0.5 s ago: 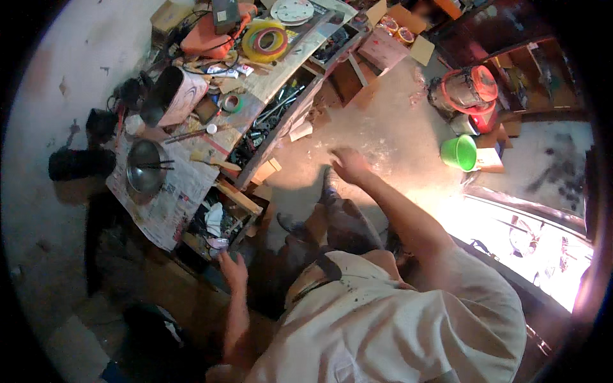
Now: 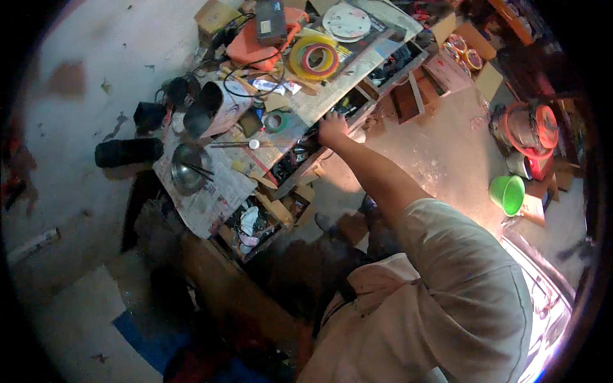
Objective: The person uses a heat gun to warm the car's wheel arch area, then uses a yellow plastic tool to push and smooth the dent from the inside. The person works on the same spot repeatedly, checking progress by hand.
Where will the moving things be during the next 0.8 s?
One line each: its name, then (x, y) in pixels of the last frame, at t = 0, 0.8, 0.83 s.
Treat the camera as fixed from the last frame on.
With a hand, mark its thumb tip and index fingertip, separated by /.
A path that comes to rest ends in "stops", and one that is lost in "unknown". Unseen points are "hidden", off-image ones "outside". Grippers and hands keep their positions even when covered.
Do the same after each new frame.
black tape roll: hidden (440, 169) (453, 170)
left hand: (313, 314)/(305, 309) (349, 181)/(348, 172) (367, 173)/(366, 164)
right hand: (322, 130)/(322, 122) (446, 185)/(439, 178) (458, 188)/(452, 179)

